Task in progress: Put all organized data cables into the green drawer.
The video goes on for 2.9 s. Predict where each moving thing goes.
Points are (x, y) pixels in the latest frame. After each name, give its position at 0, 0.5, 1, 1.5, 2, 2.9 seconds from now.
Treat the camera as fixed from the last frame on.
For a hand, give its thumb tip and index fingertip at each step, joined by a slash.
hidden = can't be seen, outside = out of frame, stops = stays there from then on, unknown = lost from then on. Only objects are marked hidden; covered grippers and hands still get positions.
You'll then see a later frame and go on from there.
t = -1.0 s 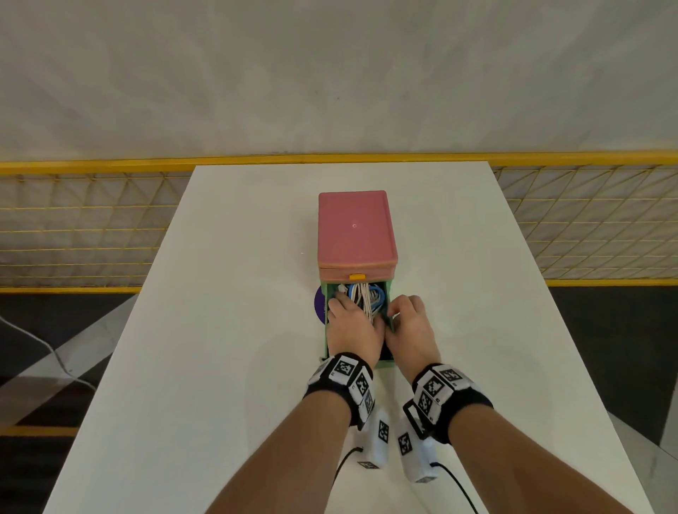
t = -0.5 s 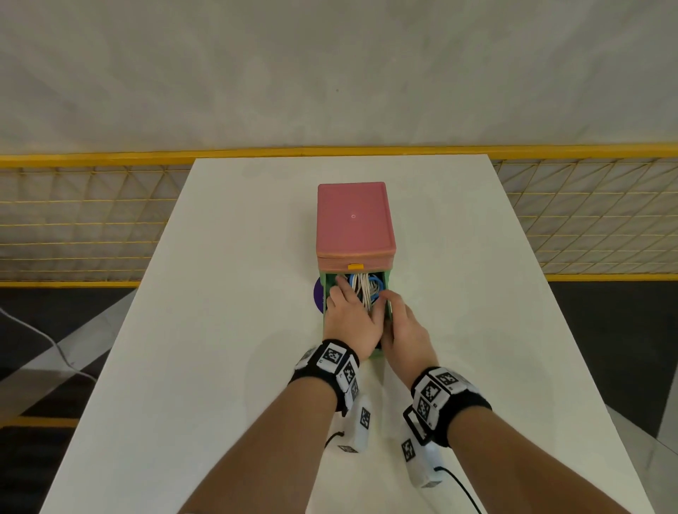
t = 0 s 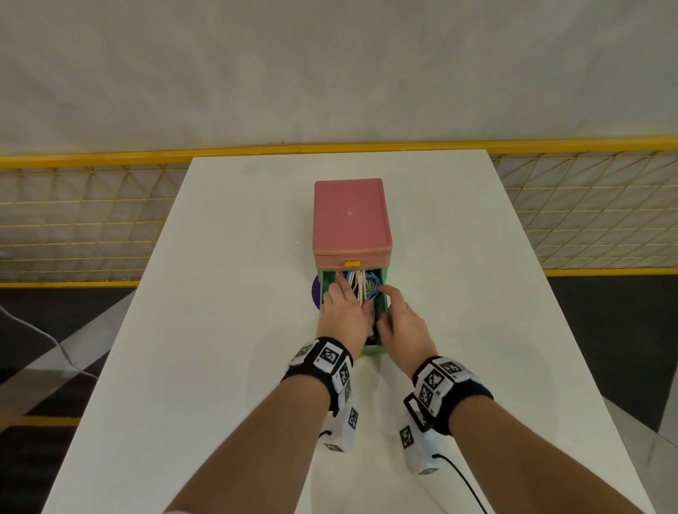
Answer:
green drawer: (353, 311) (353, 296) (355, 300) (354, 296) (353, 288) (353, 281)
bunch of blue and white data cables: (362, 286) (357, 277) (351, 284) (352, 281) (340, 282) (352, 277)
left hand: (374, 321)/(341, 296) (368, 296)/(350, 300) (351, 315)/(353, 298) (339, 324)/(349, 309) (305, 277)/(325, 232) (308, 283)/(330, 235)
right hand: (382, 318)/(379, 290) (375, 296)/(367, 276) (379, 304)/(364, 275) (364, 323)/(356, 290) (364, 292)/(351, 274) (342, 300)/(391, 257)

